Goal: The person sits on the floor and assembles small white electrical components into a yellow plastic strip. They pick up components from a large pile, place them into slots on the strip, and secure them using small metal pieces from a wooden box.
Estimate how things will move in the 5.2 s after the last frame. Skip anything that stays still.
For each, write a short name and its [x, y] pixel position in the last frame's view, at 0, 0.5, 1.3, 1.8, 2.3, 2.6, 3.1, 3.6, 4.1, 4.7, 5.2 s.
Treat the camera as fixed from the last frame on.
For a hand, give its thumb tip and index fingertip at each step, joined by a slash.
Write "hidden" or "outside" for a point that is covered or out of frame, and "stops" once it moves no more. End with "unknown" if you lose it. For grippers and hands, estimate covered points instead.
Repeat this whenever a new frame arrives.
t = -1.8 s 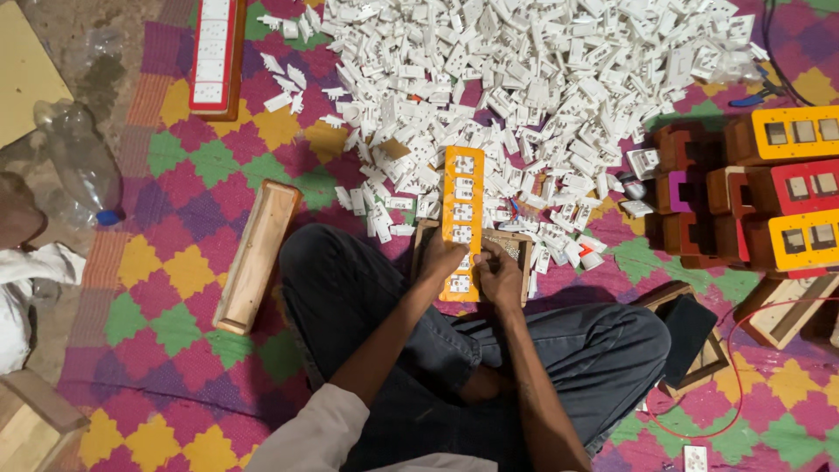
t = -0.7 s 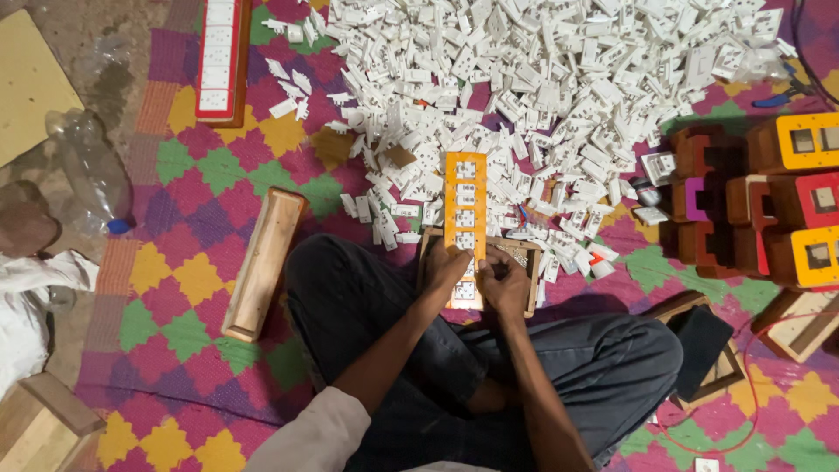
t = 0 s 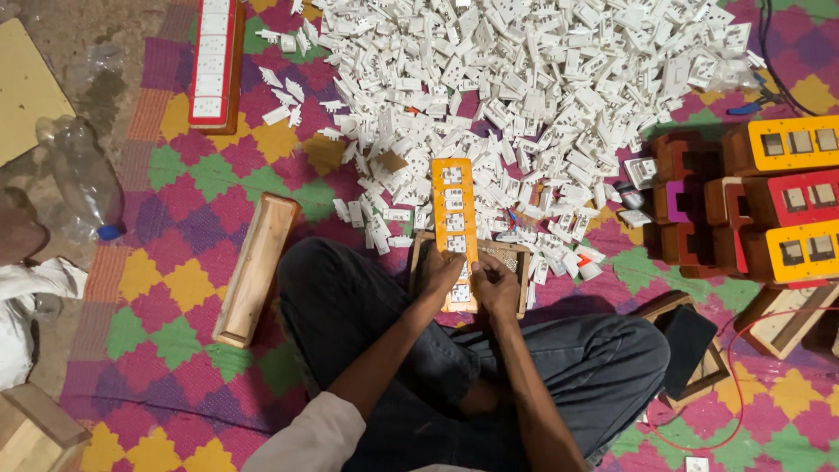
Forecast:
yellow plastic strip with white switches and sockets: [456, 236] [458, 226] [462, 228] [471, 226] [458, 230] [464, 232] [474, 241] [471, 238] [469, 239] [464, 237] [459, 227]
left hand: [463, 254]/[453, 243] [463, 253]/[452, 247] [471, 253]/[460, 236] [475, 256]/[466, 231] [467, 251]/[460, 233] [465, 246]/[468, 241] [470, 255]/[473, 253] [466, 250]/[476, 246] [469, 254]/[476, 253] [467, 253]/[475, 249] [459, 245]/[461, 241]
right hand: [475, 263]/[476, 255] [477, 259]/[479, 253] [480, 262]/[468, 262] [483, 261]/[466, 262] [485, 258]/[468, 262] [479, 263]/[475, 254] [487, 266]/[490, 282] [482, 263]/[476, 265] [483, 266]/[482, 259] [483, 262]/[482, 257] [467, 293]/[474, 289]

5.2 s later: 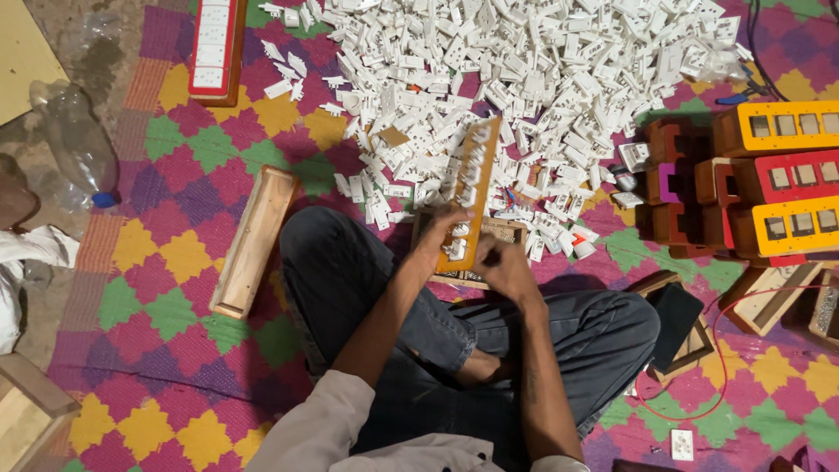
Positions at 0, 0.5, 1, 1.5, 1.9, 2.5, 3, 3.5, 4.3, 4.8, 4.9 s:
yellow plastic strip with white switches and sockets: [468, 197] [461, 184] [467, 187] [472, 198] [473, 197] [490, 193] [492, 189] [496, 178] [471, 184] [449, 212] [449, 212]
left hand: [468, 214]/[469, 212] [471, 218]/[465, 193] [476, 227]/[462, 191] [475, 233]/[468, 196] [477, 231]/[468, 197] [497, 233]/[487, 210] [481, 213]/[487, 213] [476, 215]/[482, 210] [468, 224]/[463, 208] [452, 240]/[449, 219] [453, 240]/[449, 219]
right hand: [472, 263]/[480, 260] [446, 254]/[449, 230] [474, 248]/[479, 229] [487, 239]/[484, 230] [505, 224]/[492, 220] [495, 229]/[487, 232] [498, 228]/[491, 217] [499, 226]/[489, 225] [484, 230]/[480, 227] [475, 245]/[477, 231] [474, 249]/[477, 236]

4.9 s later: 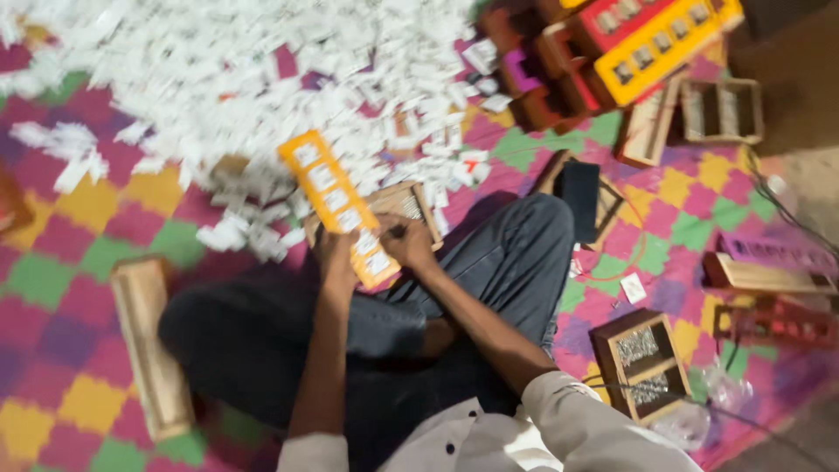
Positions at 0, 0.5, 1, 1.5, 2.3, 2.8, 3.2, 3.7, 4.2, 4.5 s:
yellow plastic strip with white switches and sockets: [338, 210] [339, 215] [333, 214] [331, 212] [338, 210] [332, 198] [332, 196] [339, 194] [313, 203] [303, 211]
left hand: [358, 234]/[343, 215] [353, 236]/[336, 218] [361, 238]/[337, 224] [355, 238]/[328, 223] [354, 229]/[322, 216] [358, 228]/[333, 211] [360, 226]/[324, 212] [369, 224]/[336, 207] [343, 224]/[307, 207] [329, 228]/[292, 213]
right hand: [381, 235]/[377, 219] [372, 237]/[375, 227] [374, 237]/[371, 232] [371, 239]/[373, 233] [372, 234]/[373, 230] [370, 230]/[370, 235] [370, 230]/[361, 239] [372, 227]/[362, 237] [377, 225]/[374, 228] [387, 257]/[378, 235]

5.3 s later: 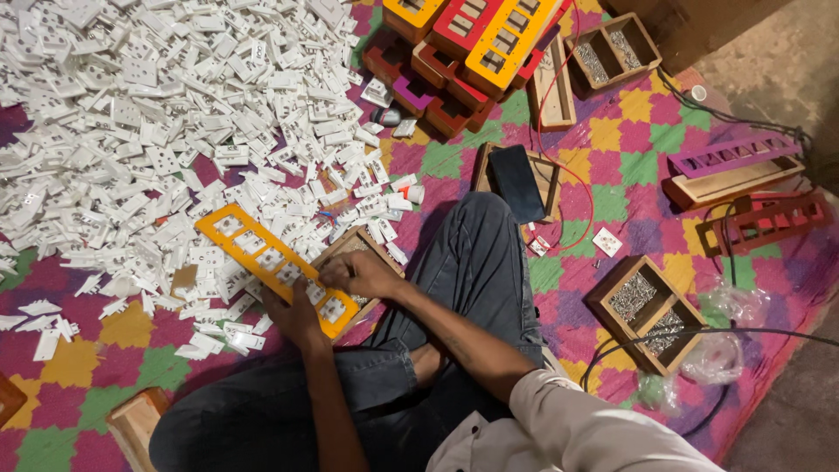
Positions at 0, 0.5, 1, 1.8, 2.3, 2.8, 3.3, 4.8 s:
yellow plastic strip with white switches and sockets: [278, 270] [282, 264] [279, 269] [274, 273] [264, 280] [276, 279] [300, 275] [304, 271]
left hand: [300, 280]/[273, 274] [305, 273]/[285, 266] [299, 278]/[274, 267] [290, 281]/[270, 269] [286, 295]/[267, 275] [298, 285]/[272, 270] [324, 286]/[294, 267] [327, 283]/[304, 264]
right hand: [328, 281]/[324, 280] [331, 277]/[325, 275] [321, 281]/[325, 277] [315, 288]/[309, 272] [320, 317]/[312, 296] [324, 308]/[323, 299] [328, 269]/[318, 263] [330, 256]/[314, 269]

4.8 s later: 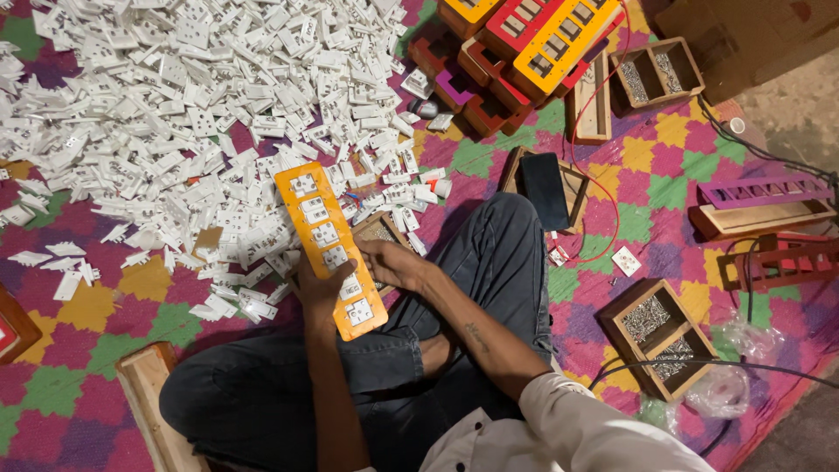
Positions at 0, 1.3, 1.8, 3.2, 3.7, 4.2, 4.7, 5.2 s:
left hand: [352, 265]/[331, 243] [344, 268]/[331, 246] [342, 267]/[331, 248] [346, 266]/[329, 246] [344, 263]/[331, 245] [349, 264]/[330, 247] [335, 261]/[310, 248] [331, 265]/[309, 246]
right hand: [357, 239]/[340, 250] [361, 244]/[363, 250] [362, 245]/[363, 249] [357, 259]/[347, 250] [352, 253]/[341, 243] [356, 239]/[349, 241] [361, 267]/[358, 257] [370, 258]/[369, 255]

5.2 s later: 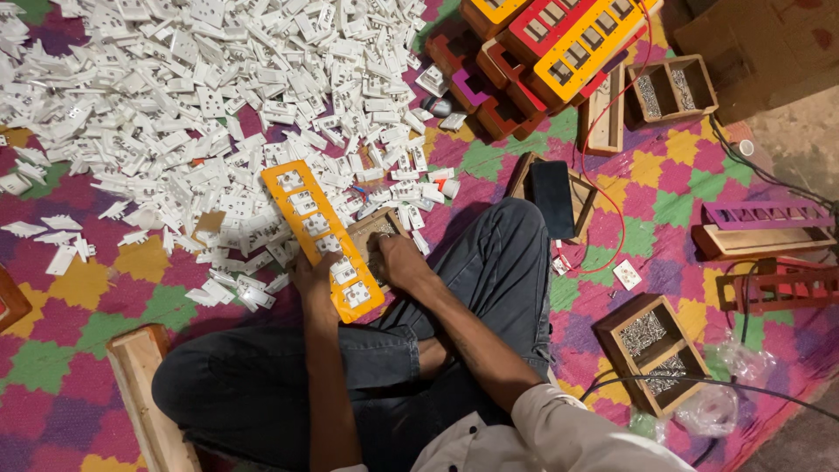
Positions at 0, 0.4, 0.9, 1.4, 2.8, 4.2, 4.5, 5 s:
yellow plastic strip with white switches and sockets: [323, 241] [325, 242] [334, 240] [327, 248] [331, 250] [348, 256] [346, 257] [335, 260]
left hand: [337, 256]/[316, 235] [339, 257]/[319, 237] [344, 260]/[332, 240] [331, 263]/[318, 242] [334, 253]/[320, 242] [358, 253]/[350, 235] [359, 255]/[346, 232] [345, 253]/[325, 236]
right hand: [376, 252]/[375, 249] [364, 241]/[357, 235] [356, 248]/[353, 243] [345, 258]/[350, 247] [344, 284]/[339, 284] [365, 236]/[354, 237] [370, 226]/[359, 247] [369, 263]/[361, 249]

